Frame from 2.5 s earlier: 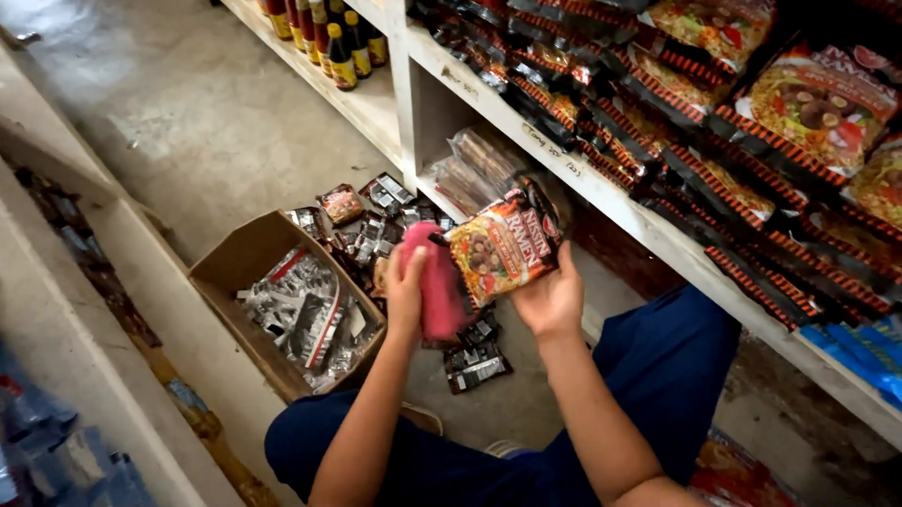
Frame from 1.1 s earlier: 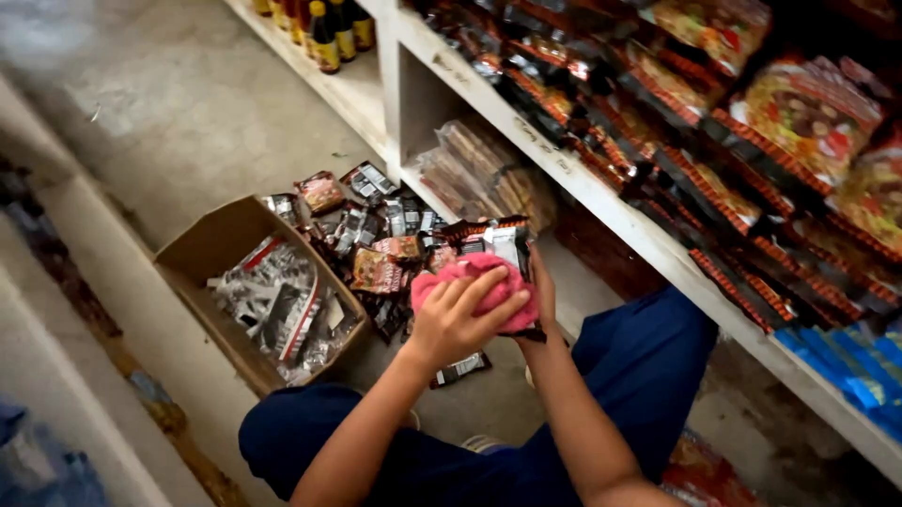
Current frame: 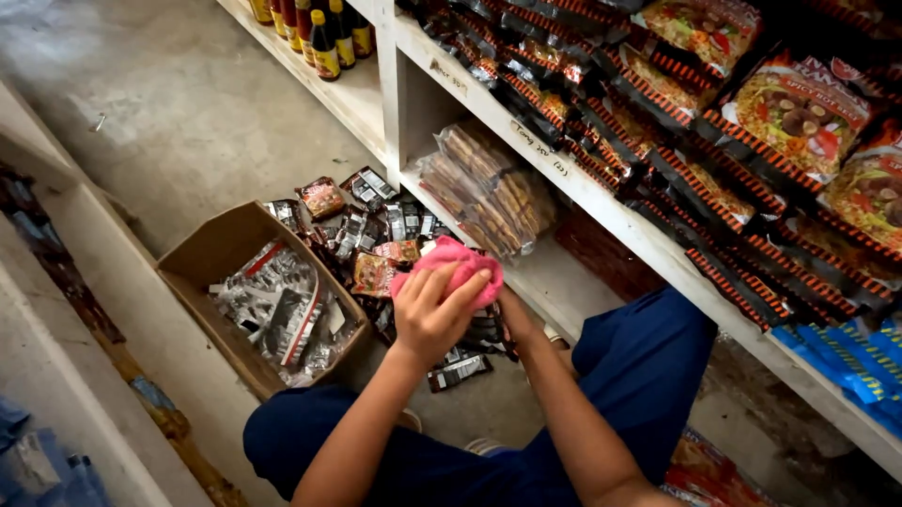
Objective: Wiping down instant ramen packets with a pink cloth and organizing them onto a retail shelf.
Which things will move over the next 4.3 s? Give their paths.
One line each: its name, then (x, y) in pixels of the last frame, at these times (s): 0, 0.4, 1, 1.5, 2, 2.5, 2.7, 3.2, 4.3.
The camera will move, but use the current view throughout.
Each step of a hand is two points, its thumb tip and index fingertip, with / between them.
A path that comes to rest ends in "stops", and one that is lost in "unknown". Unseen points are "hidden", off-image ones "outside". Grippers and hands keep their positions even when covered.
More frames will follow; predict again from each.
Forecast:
pink cloth: (451, 272) (430, 265) (443, 266) (447, 276) (471, 290) (486, 292) (454, 274) (443, 264) (475, 295)
black and orange ramen packet: (481, 310) (476, 293) (482, 294) (514, 274) (517, 270) (512, 267) (493, 281) (476, 312) (487, 281)
left hand: (478, 293)/(485, 273) (452, 270)/(454, 257) (478, 277)/(470, 262) (469, 298)/(487, 279) (496, 319)/(513, 305) (514, 322)/(525, 311) (479, 297)/(487, 279) (472, 278)/(465, 261) (511, 314)/(501, 300)
right hand: (491, 278)/(470, 271) (506, 258)/(469, 259) (507, 262)/(482, 264) (547, 252)/(518, 242) (544, 255)/(518, 246) (530, 259)/(496, 252) (515, 264)/(487, 263) (481, 269)/(457, 269) (500, 268)/(480, 271)

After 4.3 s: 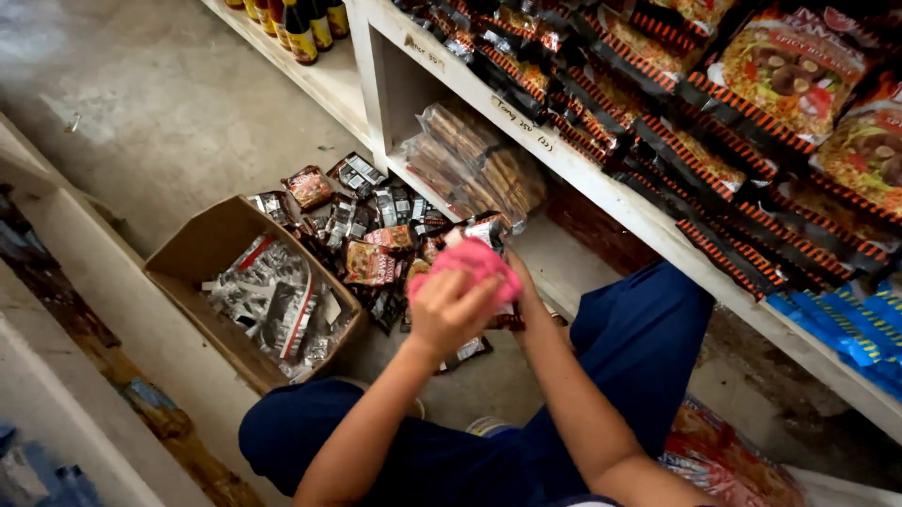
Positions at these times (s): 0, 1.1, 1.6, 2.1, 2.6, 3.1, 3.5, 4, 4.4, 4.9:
pink cloth: (468, 275) (436, 242) (478, 286) (431, 310) (413, 309) (409, 325) (414, 299) (522, 63) (537, 40) (487, 39)
black and orange ramen packet: (483, 261) (479, 280) (508, 250) (472, 247) (465, 255) (444, 255) (430, 183) outside outside outside
left hand: (506, 293)/(494, 278) (457, 257)/(450, 233) (512, 326)/(501, 294) (435, 268)/(438, 256) (408, 253)/(416, 244) (415, 267)/(419, 269) (385, 230)/(399, 222) outside outside outside
right hand: (496, 247)/(475, 251) (491, 248)/(468, 252) (530, 240)/(504, 237) (544, 227)/(519, 222) (519, 231)/(521, 247) (490, 243)/(492, 246) (480, 176)/(494, 126) outside outside outside

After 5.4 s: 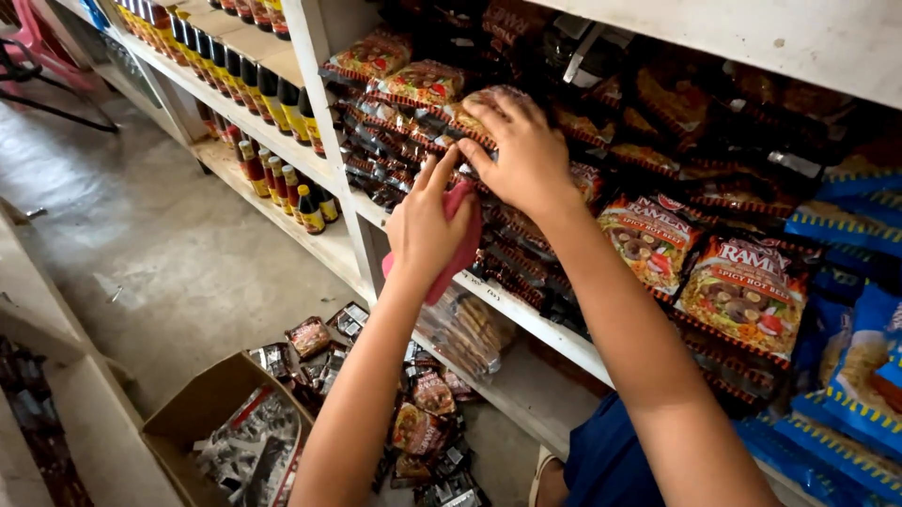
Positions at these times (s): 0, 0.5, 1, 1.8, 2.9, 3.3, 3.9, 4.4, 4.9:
pink cloth: (451, 242) (413, 255) (216, 454) (259, 425) (274, 422) (278, 391) (224, 408) (343, 381) (211, 396)
black and orange ramen packet: (414, 430) (414, 430) (414, 430) (414, 430) (414, 430) (410, 424) (387, 392) (402, 379) (442, 387)
left hand: (470, 197)/(452, 143) (398, 207)/(388, 189) (145, 468)/(179, 423) (224, 425)/(235, 406) (234, 412)/(248, 403) (257, 379)/(270, 375) (213, 399)/(207, 395) (365, 387)/(330, 364) (178, 390)/(169, 393)
right hand: (462, 146)/(469, 103) (453, 149)/(472, 93) (461, 180)/(481, 106) (419, 284)/(406, 241) (417, 402)/(418, 373) (408, 436)/(420, 405) (385, 387)/(374, 384) (413, 336)/(372, 354) (417, 345)/(407, 355)

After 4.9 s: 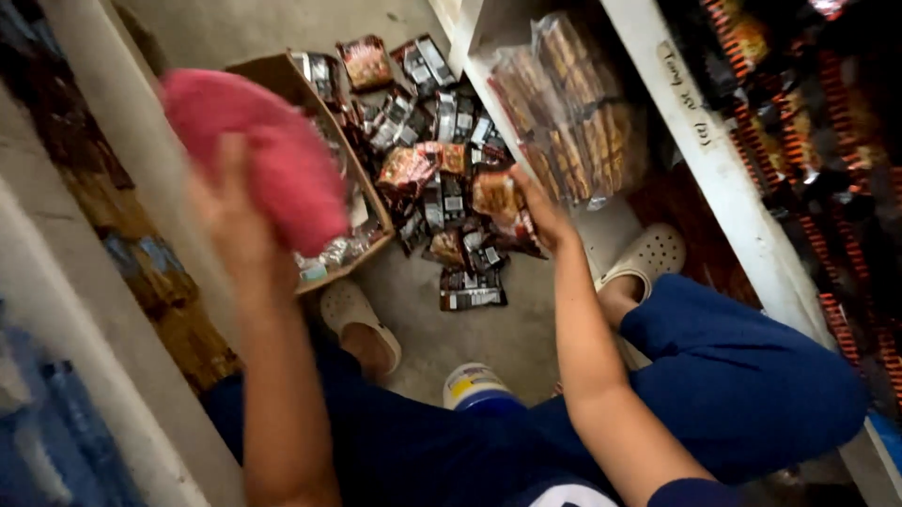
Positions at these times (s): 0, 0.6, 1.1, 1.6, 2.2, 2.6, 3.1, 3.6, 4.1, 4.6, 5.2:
pink cloth: (265, 158) (148, 239) (154, 206) (161, 166) (172, 229) (194, 253) (253, 193) (285, 159) (306, 138) (296, 87) (513, 78)
black and orange ramen packet: (506, 210) (515, 286) stops
black and orange ramen packet: (395, 120) (395, 120) (395, 120) (395, 120) (395, 120) (395, 120) (395, 120) (395, 120) (389, 108) (422, 93) (550, 118)
black and orange ramen packet: (444, 158) (431, 142) hidden hidden hidden hidden hidden hidden hidden hidden hidden
black and orange ramen packet: hidden hidden hidden (366, 63) (467, 192) (467, 192) (456, 134) (442, 130) (478, 128) hidden hidden
left hand: (223, 140)/(200, 130) (91, 257)/(87, 235) unknown
right hand: (524, 165)/(493, 167) (435, 140)/(446, 122) (393, 130)/(362, 99) (424, 123)/(401, 92) (459, 201)/(470, 168) (471, 114)/(494, 101) (455, 106)/(467, 95) (441, 144)/(447, 125) (399, 121)/(378, 100) (423, 98)/(427, 74) (611, 86)/(543, 56)

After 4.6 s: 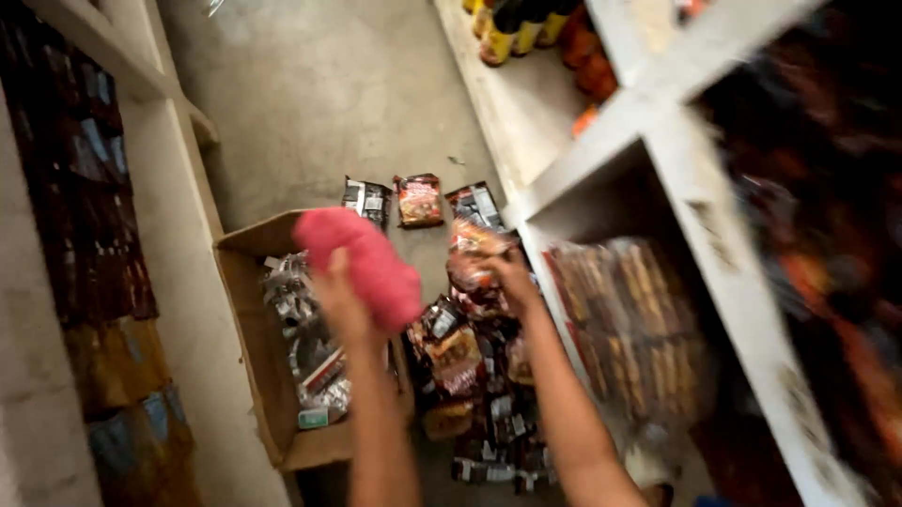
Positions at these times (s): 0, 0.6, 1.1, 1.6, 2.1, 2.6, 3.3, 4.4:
pink cloth: (361, 265) (619, 417) (594, 490) (686, 494) outside outside outside (576, 453)
black and orange ramen packet: (478, 256) (636, 409) (624, 419) (666, 403) (687, 416) (675, 416) (706, 483) (613, 454)
left hand: (343, 258)/(335, 244) (652, 434)/(649, 395) (636, 489)/(616, 458) outside/(721, 492) outside outside/(686, 482) outside/(684, 496) (589, 439)/(560, 371)
right hand: (479, 267)/(488, 240) (712, 405)/(634, 335) (715, 425)/(589, 358) (791, 459)/(638, 393) (815, 478)/(649, 398) (773, 456)/(637, 375) (773, 470)/(699, 407) (684, 431)/(612, 372)

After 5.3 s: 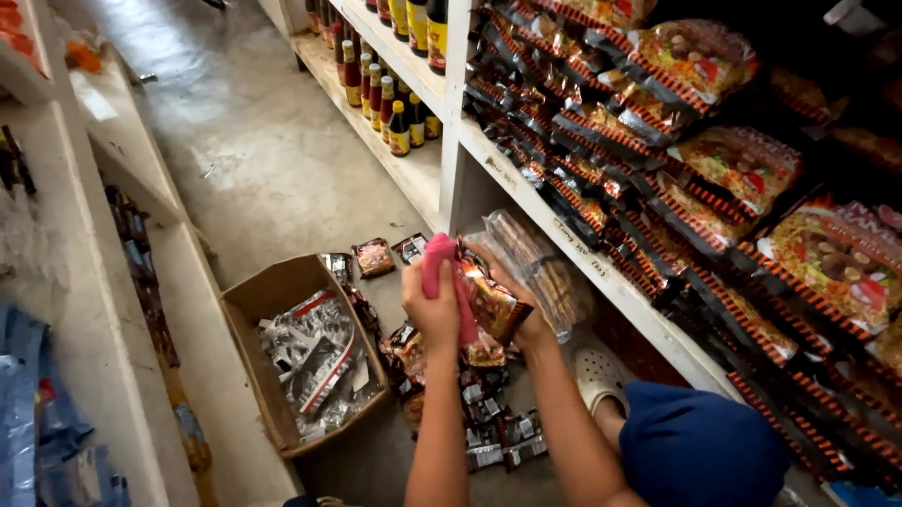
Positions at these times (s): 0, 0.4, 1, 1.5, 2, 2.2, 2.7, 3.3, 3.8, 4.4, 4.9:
pink cloth: (447, 282) (482, 283) (518, 279) (468, 272) (485, 270) (439, 270) (516, 284) (449, 287) (469, 285) (441, 295) (435, 295)
black and orange ramen packet: (490, 297) (513, 289) (511, 262) (510, 278) (509, 291) (493, 296) (508, 256) (494, 303) (502, 305) (496, 307) (494, 301)
left hand: (445, 262)/(441, 258) (492, 265)/(484, 257) (532, 276)/(526, 259) (485, 261)/(468, 248) (498, 262)/(485, 250) (452, 252)/(437, 245) (545, 287)/(534, 263) (460, 269)/(451, 255) (478, 274)/(467, 254) (460, 288)/(438, 248) (465, 292)/(438, 259)
right hand: (495, 270)/(471, 245) (523, 251)/(489, 246) (526, 261)/(505, 247) (533, 254)/(493, 249) (521, 258)/(482, 248) (510, 260)/(466, 259) (548, 247)/(507, 253) (539, 264)/(497, 249) (514, 272)/(503, 240) (535, 292)/(508, 247) (512, 273)/(512, 256)

